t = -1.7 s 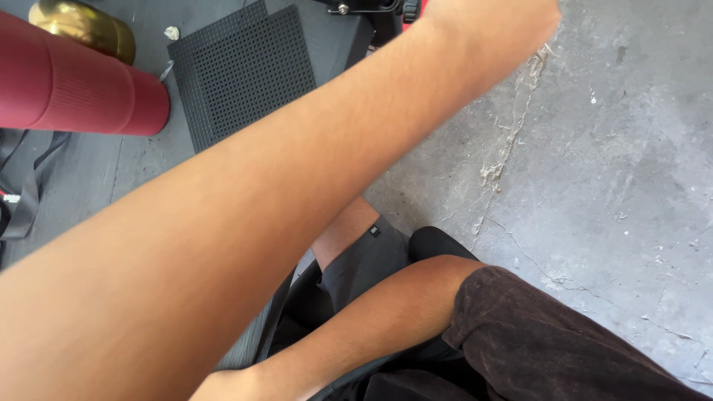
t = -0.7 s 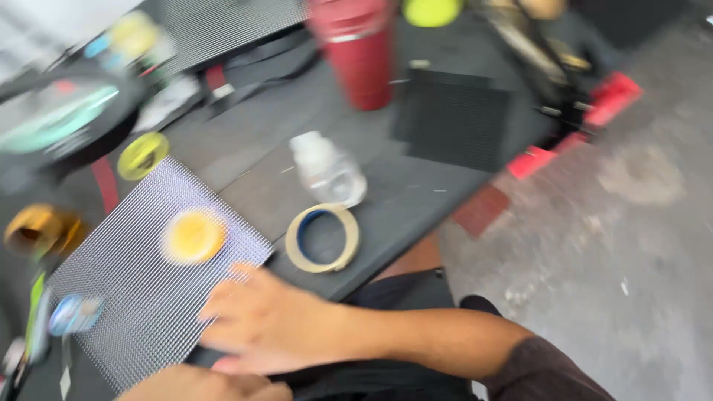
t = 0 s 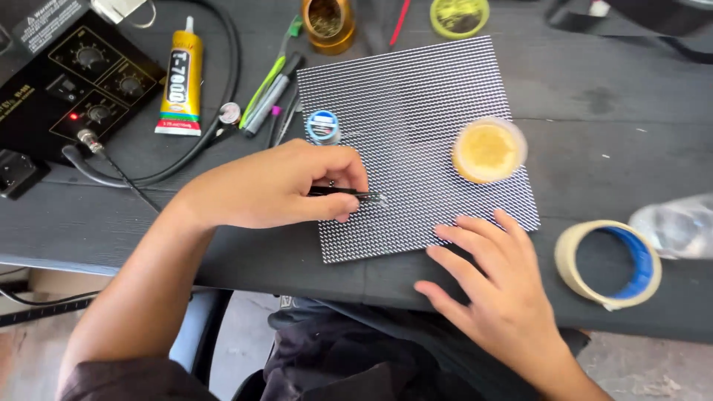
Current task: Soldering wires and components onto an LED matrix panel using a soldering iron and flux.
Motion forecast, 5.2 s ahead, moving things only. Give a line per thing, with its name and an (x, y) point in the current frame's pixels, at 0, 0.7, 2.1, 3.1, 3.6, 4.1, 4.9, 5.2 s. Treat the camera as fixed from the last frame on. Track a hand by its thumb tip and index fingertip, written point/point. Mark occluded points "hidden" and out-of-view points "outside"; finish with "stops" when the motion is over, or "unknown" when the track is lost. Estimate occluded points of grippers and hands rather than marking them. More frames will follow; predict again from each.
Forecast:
black curved tweezers: (343, 193) (320, 179) (244, 156) stops
green toothbrush: (269, 78) (269, 78) (256, 83) (336, 119) (334, 119) (271, 121) (294, 107) (315, 111)
clear spray bottle: (680, 227) (680, 227) (680, 227) (680, 227) (680, 227) (679, 279) (377, 308) (383, 276)
blue solder wire spool: (323, 127) (323, 127) (323, 127) (312, 118) (306, 113) (228, 135) (209, 148) (209, 148)
left hand: (353, 205)/(360, 203) (324, 178)/(320, 171) (244, 98)/(223, 102) (348, 131)/(278, 135) (323, 141)/(318, 121) (233, 155)/(226, 119) (299, 87)/(241, 96) (315, 89)/(272, 99)
right hand: (418, 280)/(432, 252) (404, 276)/(415, 244) (412, 322)/(423, 293) (406, 285)/(415, 264) (694, 235)/outside (702, 276)/outside (332, 298)/(349, 212) (334, 277)/(343, 199)

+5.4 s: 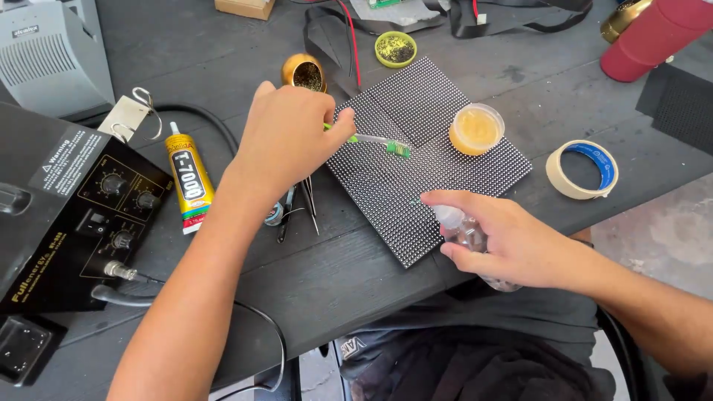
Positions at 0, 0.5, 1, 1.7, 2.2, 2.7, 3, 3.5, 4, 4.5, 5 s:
green toothbrush: (352, 137) (355, 141) (357, 146) (363, 151) (371, 155) (377, 166) (383, 170) (390, 172) (381, 165) (373, 157) (363, 163)
clear spray bottle: (471, 242) (479, 251) (479, 252) (495, 254) (613, 78) (607, 83) stops
left hand: (350, 110)/(318, 139) (351, 113)/(323, 143) (356, 119)/(327, 147) (367, 125)/(336, 147) (389, 136)/(343, 150) (371, 135)/(350, 152) (372, 142)/(358, 153) (382, 142)/(370, 154) (369, 135)/(355, 148) (362, 126)/(350, 137) (352, 135)/(341, 142)
right hand: (446, 245)/(422, 194) (452, 250)/(425, 201) (455, 247)/(431, 197) (476, 248)/(465, 186) (599, 66)/(655, 20) (457, 255)/(464, 170) (445, 244)/(448, 171) stops

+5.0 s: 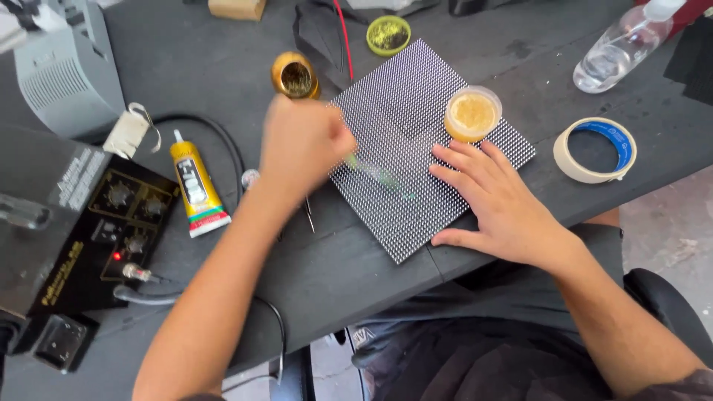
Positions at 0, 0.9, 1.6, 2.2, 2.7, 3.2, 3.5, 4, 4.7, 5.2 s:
green toothbrush: (351, 160) (349, 158) (376, 183) (349, 161) (356, 160) (346, 173) (354, 187) (344, 175) (306, 130) (306, 130)
left hand: (337, 132)/(327, 141) (338, 124)/(328, 135) (358, 136)/(350, 148) (340, 126)/(328, 138) (342, 125)/(333, 138) (342, 137)/(331, 147) (358, 148)/(348, 161) (371, 159)/(339, 126) (319, 138)/(307, 130) (300, 160)/(270, 156)

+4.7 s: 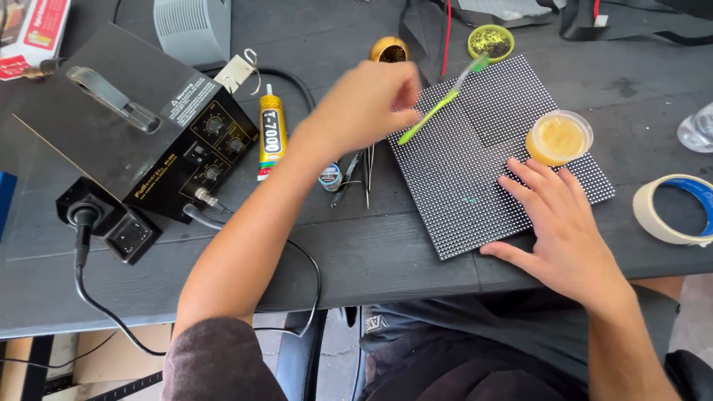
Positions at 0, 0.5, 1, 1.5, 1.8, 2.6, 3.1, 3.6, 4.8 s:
silver perforated tweezers: (368, 176) (368, 176) (368, 167) (438, 133) (449, 86) hidden hidden (550, 184) (435, 177)
left hand: (413, 118)/(405, 107) (380, 137)/(354, 126) (380, 135)/(352, 133) (426, 95)/(422, 100) (430, 65)/(431, 73) (365, 87)/(387, 53) (454, 111)/(459, 78) (548, 205)/(571, 186) (457, 171)/(461, 168)
right hand: (486, 250)/(501, 181) (487, 251)/(501, 181) (488, 250)/(504, 181) (485, 224)/(496, 167) (447, 115)/(446, 76) (409, 76)/(404, 73) (473, 91)/(462, 86) (546, 194)/(529, 194) (493, 220)/(503, 182)

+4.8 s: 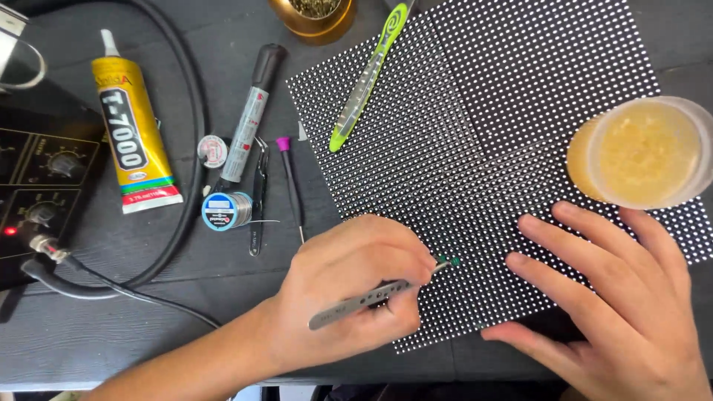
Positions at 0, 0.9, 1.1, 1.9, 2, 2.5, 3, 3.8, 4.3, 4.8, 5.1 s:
left hand: (420, 272)/(426, 280) (410, 276)/(415, 275) (405, 274)/(415, 275) stops

